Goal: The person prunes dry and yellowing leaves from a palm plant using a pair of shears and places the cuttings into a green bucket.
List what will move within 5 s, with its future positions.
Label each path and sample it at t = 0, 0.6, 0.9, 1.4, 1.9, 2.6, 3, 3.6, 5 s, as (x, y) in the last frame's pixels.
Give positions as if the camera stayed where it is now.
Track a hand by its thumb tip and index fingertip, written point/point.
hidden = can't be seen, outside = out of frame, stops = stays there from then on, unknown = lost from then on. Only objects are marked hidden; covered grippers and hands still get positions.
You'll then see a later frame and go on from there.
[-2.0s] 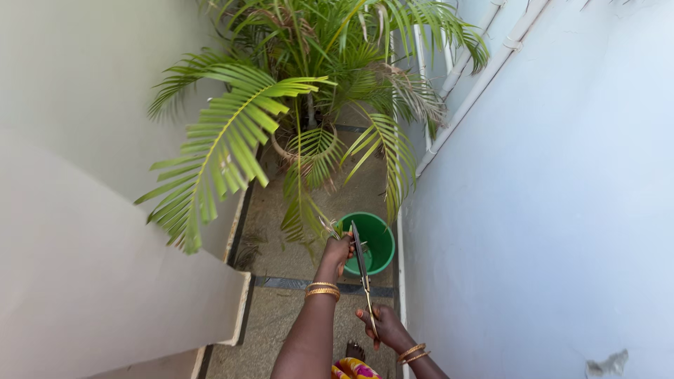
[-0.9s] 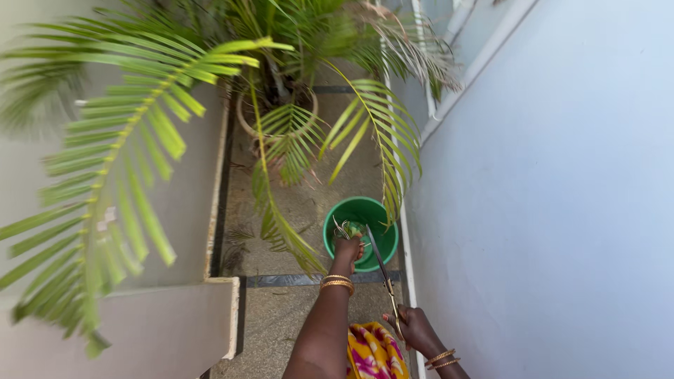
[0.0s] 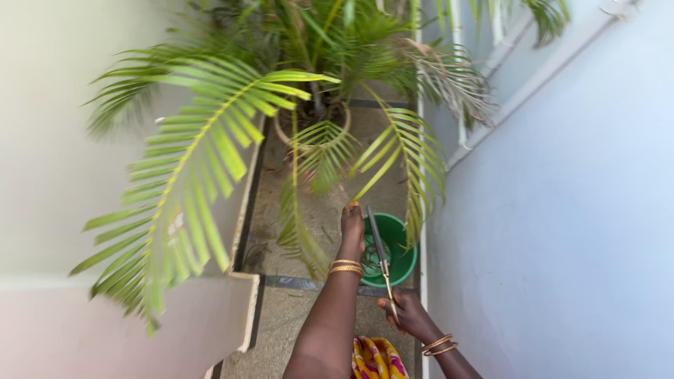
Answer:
brass-handled shears: (383, 263) (338, 222) (325, 214) (337, 211) (334, 192) (323, 177) (323, 176) (324, 178) (337, 183)
bunch of brown-tipped leaf cuttings: hidden hidden hidden hidden hidden hidden hidden (300, 199) (317, 195)
left hand: (357, 204)/(360, 206) (303, 174)/(301, 180) (303, 177)/(283, 170) (321, 170)/(322, 171) (309, 173)/(307, 176) (304, 168)/(291, 159) (300, 165)/(290, 160) (301, 174)/(303, 176) (318, 178)/(319, 183)
right hand: (379, 300)/(388, 311) (340, 250)/(345, 258) (327, 231)/(330, 247) (340, 233)/(344, 247) (340, 205)/(348, 224) (327, 192)/(338, 207) (330, 196)/(341, 205) (329, 195)/(344, 205) (343, 199)/(360, 204)

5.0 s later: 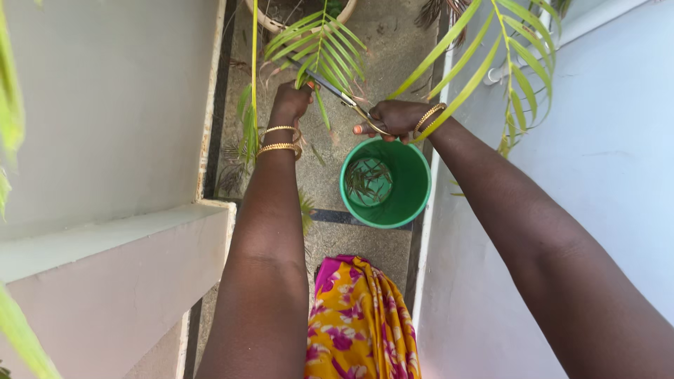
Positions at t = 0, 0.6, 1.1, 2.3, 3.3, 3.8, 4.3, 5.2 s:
brass-handled shears: (347, 100) (342, 106) (369, 136) (307, 83) (318, 95) (360, 166) (367, 141) (375, 134)
bunch of brown-tipped leaf cuttings: (310, 114) (302, 117) (278, 118) (272, 42) (278, 50) (278, 83) (310, 144) (338, 141)
left hand: (312, 86)/(313, 94) (306, 94)/(305, 101) (259, 73)/(261, 83) (267, 44)/(263, 38) (283, 63)/(282, 57) (277, 86)/(284, 87) (301, 105)/(312, 121) (339, 109)/(336, 107)
right hand: (355, 131)/(379, 138) (352, 139)/(373, 145) (377, 171)/(387, 178) (307, 105)/(312, 136) (316, 128)/(326, 149) (359, 196)/(340, 208) (372, 174)/(353, 189) (382, 164)/(393, 182)

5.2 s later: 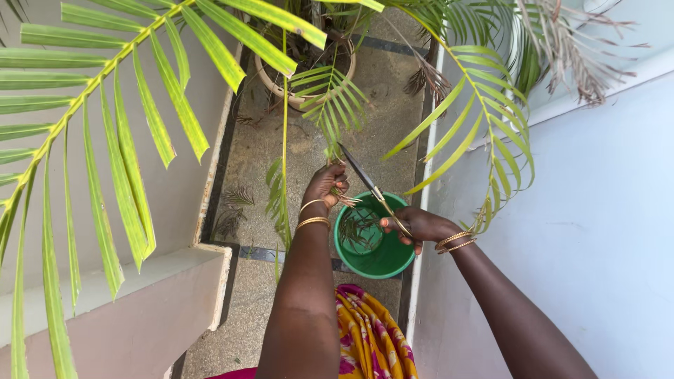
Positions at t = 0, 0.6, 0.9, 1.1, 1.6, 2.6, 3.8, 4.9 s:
brass-handled shears: (376, 192) (378, 184) (369, 188) (362, 183) (367, 187) (348, 187) (358, 204) (388, 179)
bunch of brown-tipped leaf cuttings: (341, 194) (339, 203) (329, 199) (324, 197) (322, 193) (322, 196) (318, 198) (354, 158)
left hand: (343, 165)/(340, 163) (336, 170)/(340, 167) (317, 165)/(324, 166) (321, 167)/(327, 168) (314, 165)/(320, 165) (305, 172)/(311, 168) (298, 177)/(301, 177) (327, 131)/(345, 125)
right hand: (383, 219)/(392, 235) (387, 213)/(404, 222) (377, 213)/(403, 221) (371, 207)/(395, 215) (377, 218)/(396, 225) (358, 212)/(374, 225) (368, 232)/(368, 245) (399, 209)/(394, 227)

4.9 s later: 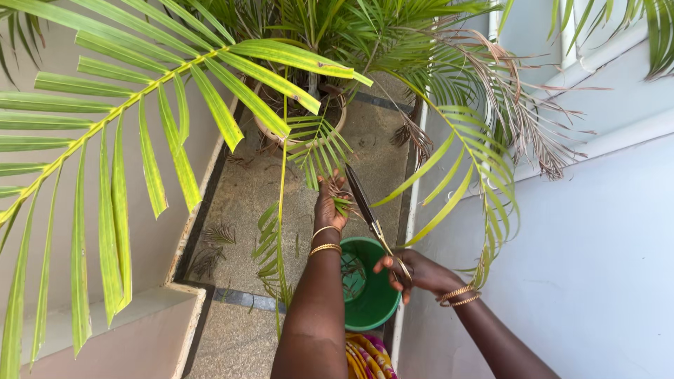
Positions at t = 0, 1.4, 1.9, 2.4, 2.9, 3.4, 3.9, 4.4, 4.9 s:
brass-handled shears: (376, 226) (349, 214) (350, 220) (354, 228) (378, 228) (399, 232) (360, 227) (344, 198) (340, 173)
bunch of brown-tipped leaf cuttings: (343, 202) (312, 222) (311, 229) (310, 223) (340, 195) (359, 176) (366, 198) (358, 202) (366, 188)
left hand: (319, 175)/(337, 170) (312, 187)/(309, 194) (312, 194)/(315, 197) (302, 199)/(306, 196) (325, 177)/(330, 173) (335, 156)/(342, 155) (341, 171)/(348, 168) (341, 174)/(347, 175) (346, 162)/(353, 161)
right hand: (385, 257)/(379, 274) (362, 240)/(368, 249) (361, 250)/(370, 256) (362, 257)/(365, 266) (387, 253)/(369, 268) (415, 265)/(385, 275) (388, 234)/(349, 271) (366, 198)/(332, 228) (358, 165)/(323, 201)

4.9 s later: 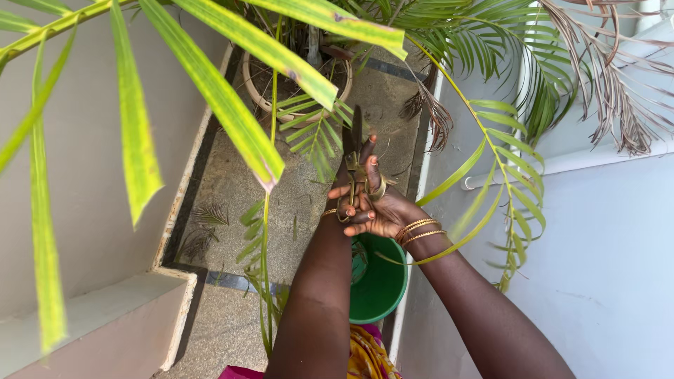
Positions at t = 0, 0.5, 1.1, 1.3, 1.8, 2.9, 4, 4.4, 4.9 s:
brass-handled shears: (355, 165) (360, 166) (380, 230) (382, 258) (429, 302) hidden hidden hidden hidden
bunch of brown-tipped leaf cuttings: (383, 177) (384, 170) (364, 250) hidden hidden hidden hidden hidden hidden
left hand: (361, 147)/(368, 145) (368, 142)/(374, 140) (385, 263)/(387, 262) (393, 266)/(396, 265) (404, 225)/(405, 225) (527, 25)/(513, 32) unknown
right hand: (378, 157)/(334, 197) (373, 164)/(343, 199) (373, 261)/(356, 275) (378, 296)/(363, 308) (415, 368)/(386, 376) unknown

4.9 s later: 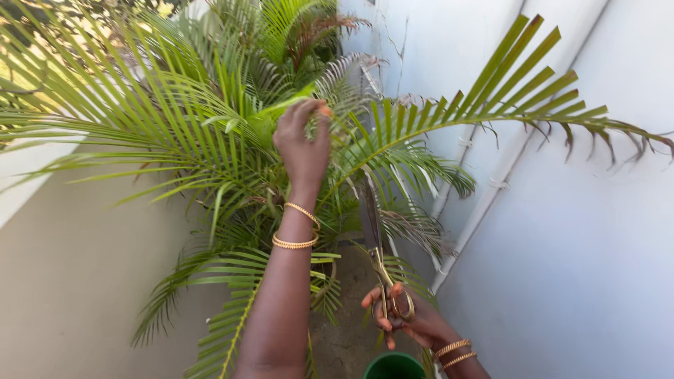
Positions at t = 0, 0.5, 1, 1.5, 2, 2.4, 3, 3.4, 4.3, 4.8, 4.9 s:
brass-handled shears: (376, 254) (437, 230) (487, 247) (501, 234) (476, 283) (549, 218) (567, 296) (643, 316) (443, 346) outside outside
long arching palm frond: (469, 120) (469, 120) (469, 120) (469, 120) (511, 158) (477, 234) (452, 273) (440, 312) (442, 371) outside outside
left hand: (325, 118)/(320, 112) (425, 198)/(427, 190) (440, 137)/(431, 134) (381, 149)/(378, 145) (438, 150)/(432, 150) (443, 179)/(434, 186) (427, 254)/(435, 196) (428, 260)/(430, 246) (348, 251)/(360, 258) (262, 296)/(279, 306) (258, 302)/(272, 313)
right hand: (403, 284)/(367, 307) (440, 263)/(408, 274) (491, 273)/(457, 289) (507, 262)/(469, 276) (510, 353)/(458, 338) (562, 266)/(504, 268) (627, 362)/(546, 364) outside outside outside outside

